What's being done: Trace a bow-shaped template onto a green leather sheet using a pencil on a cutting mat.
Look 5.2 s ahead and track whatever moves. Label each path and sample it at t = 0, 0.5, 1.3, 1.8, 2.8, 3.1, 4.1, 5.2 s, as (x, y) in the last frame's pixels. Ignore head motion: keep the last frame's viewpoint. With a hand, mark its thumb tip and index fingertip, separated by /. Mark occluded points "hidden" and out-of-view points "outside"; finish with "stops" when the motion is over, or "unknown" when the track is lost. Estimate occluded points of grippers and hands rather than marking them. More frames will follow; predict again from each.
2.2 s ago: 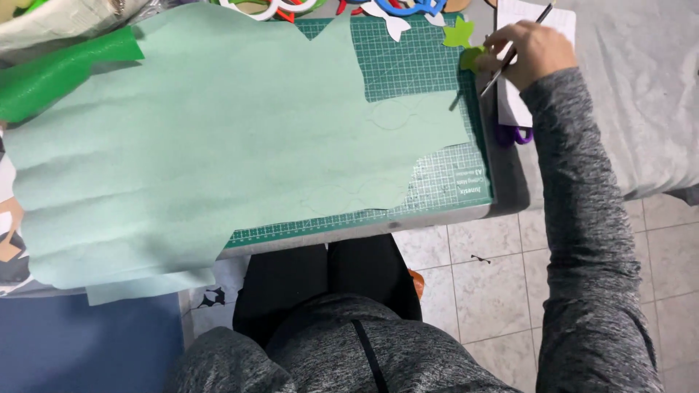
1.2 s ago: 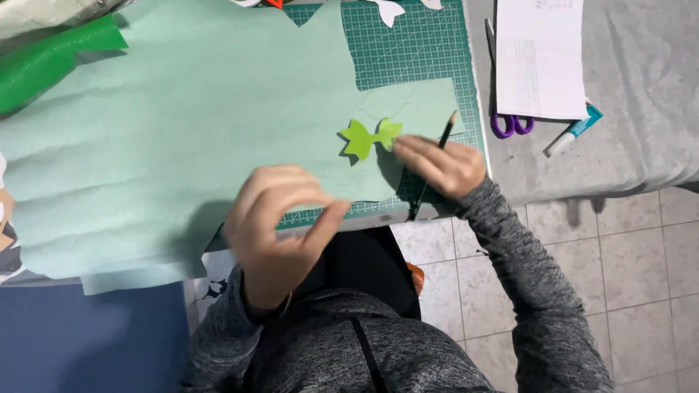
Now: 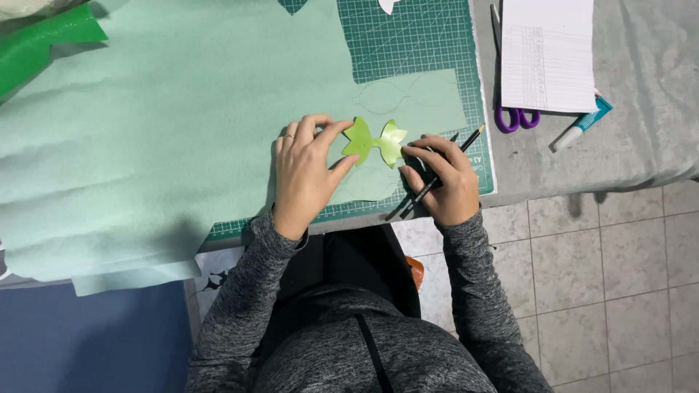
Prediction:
black pencil: (442, 171) (443, 173) (442, 174) (443, 177) (433, 171) (462, 163) (453, 118) (429, 143)
left hand: (355, 157)/(349, 126) (353, 158)/(346, 125) (355, 160)/(346, 127) (355, 164)/(346, 129) (382, 180)/(388, 152) (382, 181)/(389, 153) (382, 185)/(387, 153) (382, 186)/(383, 160)
right hand: (402, 165)/(405, 150) (404, 168)/(405, 152) (405, 169)/(404, 152) (408, 169)/(404, 151) (417, 164)/(399, 158) (447, 144)/(428, 129) (417, 114)/(429, 116) (391, 138)/(403, 136)

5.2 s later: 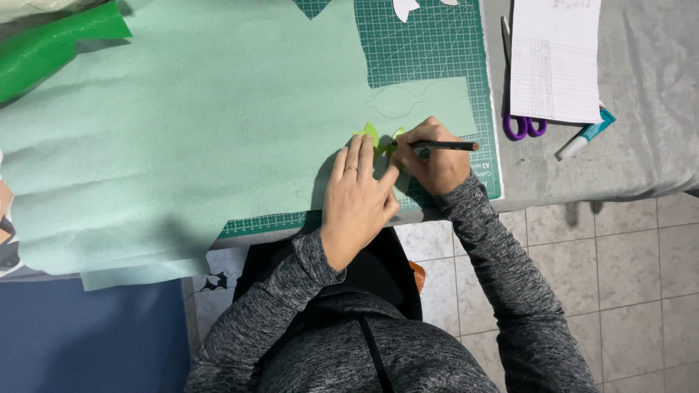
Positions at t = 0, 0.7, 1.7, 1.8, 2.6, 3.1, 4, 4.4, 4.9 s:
black pencil: (436, 144) (418, 117) (413, 119) (413, 120) (407, 121) (406, 123) (406, 124) (406, 123) (485, 116)
left hand: (388, 186)/(390, 160) (388, 186)/(389, 162) (399, 190)/(392, 165) stops
right hand: (399, 139)/(411, 137) (384, 125)/(394, 118) (378, 114)/(388, 112) (377, 115)/(388, 112) (367, 124)/(380, 118) (365, 125)/(378, 121) (365, 137)/(378, 131) (365, 136)/(380, 130) (441, 112)/(457, 115)

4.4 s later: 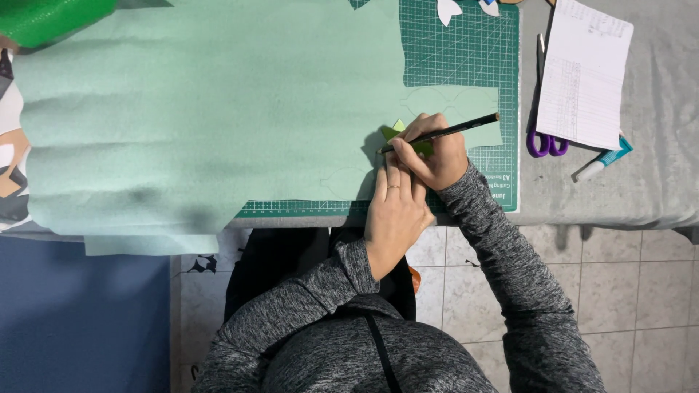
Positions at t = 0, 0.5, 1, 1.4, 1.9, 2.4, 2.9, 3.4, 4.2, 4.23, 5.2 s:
lime green bow-shaped template: (410, 141) (416, 150) (418, 152) (418, 153) (425, 156) (421, 155) (424, 153) (424, 152) (423, 152) (423, 152) (415, 152)
black pencil: (439, 133) (517, 136) (498, 145) (501, 155) (508, 157) (505, 161) (501, 170) (504, 174) (490, 175) (490, 176) (476, 152)
left hand: (423, 200)/(417, 165) (424, 195)/(425, 157) (421, 196)/(424, 168) (419, 192)/(423, 168) (419, 188)/(424, 164) (412, 185)/(425, 159) (405, 175)/(428, 160) (407, 176)/(428, 166) (404, 174)/(423, 177) (404, 174)/(423, 178) (398, 146)/(443, 122)
right hand: (397, 141)/(412, 137) (473, 126)/(489, 131) (462, 133)/(476, 139) (464, 143)/(479, 147) (477, 141)/(488, 150) (472, 148)/(484, 154) (467, 156)/(479, 164) (470, 161)/(480, 170) (452, 165)/(464, 172) (452, 166)/(464, 173) (431, 153)/(446, 154)

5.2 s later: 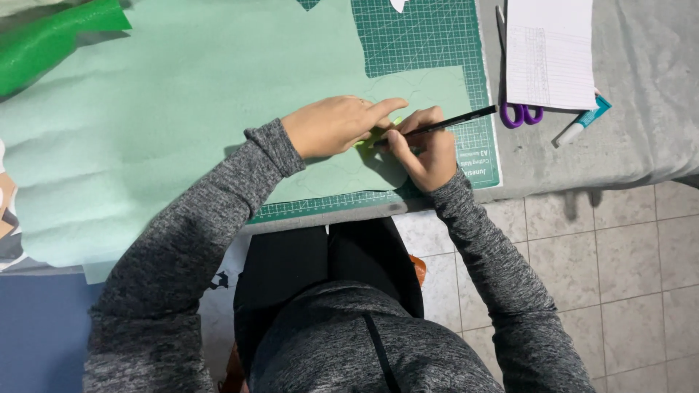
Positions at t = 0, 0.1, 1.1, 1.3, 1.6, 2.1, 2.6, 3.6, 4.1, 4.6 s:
black pencil: (436, 126) (425, 131) (422, 138) (423, 140) (425, 141) (427, 118) (438, 113) (461, 131) (503, 122) (557, 207)
left hand: (360, 131)/(398, 100) (362, 131)/(402, 100) (363, 132)/(401, 105) (364, 133)/(400, 109) (363, 133)/(388, 115) (365, 142)/(397, 105) (367, 143)/(396, 101) (372, 128)/(391, 142) (366, 136)/(386, 123) (364, 146)/(357, 104)
right hand: (392, 133)/(408, 132) (380, 138)/(398, 135) (379, 142)/(395, 139) (381, 143)/(396, 142) (384, 145)/(399, 144) (387, 134)/(398, 132) (400, 124)/(413, 120) (420, 139)/(433, 139) (482, 113)/(493, 117) (541, 191)/(552, 192)

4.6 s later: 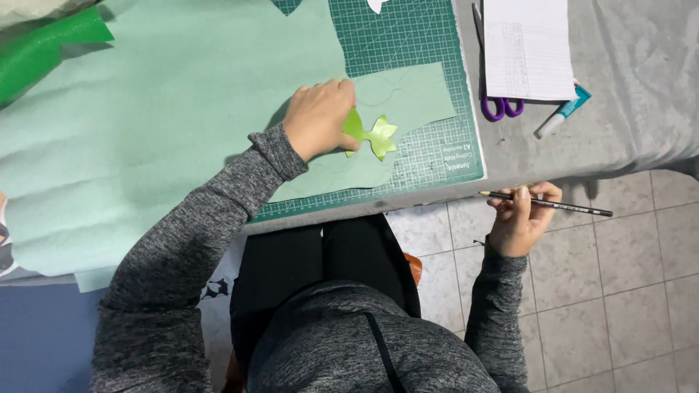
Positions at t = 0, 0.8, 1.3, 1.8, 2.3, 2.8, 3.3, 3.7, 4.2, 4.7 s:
lime green bow-shaped template: (367, 135) (282, 149) (302, 149) (310, 144) stops
black pencil: (546, 203) (529, 189) (393, 178) (382, 178) (378, 176) (377, 174) (367, 177) (370, 181) (370, 186) (368, 189)
left hand: (355, 149)/(346, 108) (250, 142)/(241, 131) (279, 141)/(273, 135) (284, 134)/(280, 130) (283, 133)/(276, 128) (291, 139)/(277, 130) stops
right hand: (529, 188)/(541, 189) (507, 169)/(517, 164) (376, 162)/(356, 147) (360, 168)/(344, 162) (358, 167)/(341, 156) (355, 165)/(340, 152) (346, 175)/(325, 157) stops

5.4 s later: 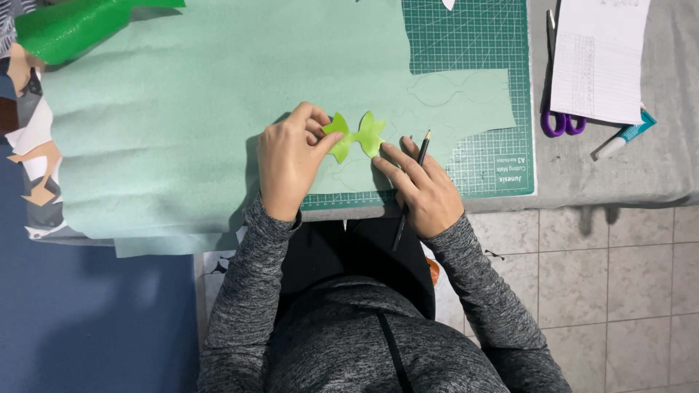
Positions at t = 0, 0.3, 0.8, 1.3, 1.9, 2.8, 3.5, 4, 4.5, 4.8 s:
black pencil: (412, 190) (413, 190) (413, 189) (413, 190) (412, 192) (415, 193) (486, 145) (456, 132) (449, 134) (434, 122)
left hand: (339, 135)/(325, 126) (340, 136)/(326, 125) (338, 137)/(328, 125) (340, 136)/(326, 121) (342, 138)/(326, 120) (379, 187)/(360, 144) (381, 183)/(372, 148) stops
right hand: (402, 175)/(374, 154) (402, 176)/(375, 156) (401, 176)/(376, 158) (406, 177)/(377, 156) (403, 175)/(375, 155) (402, 180)/(377, 158) (441, 124)/(439, 116) (412, 134)/(428, 135) (410, 138)/(424, 137) (396, 129)/(410, 128)

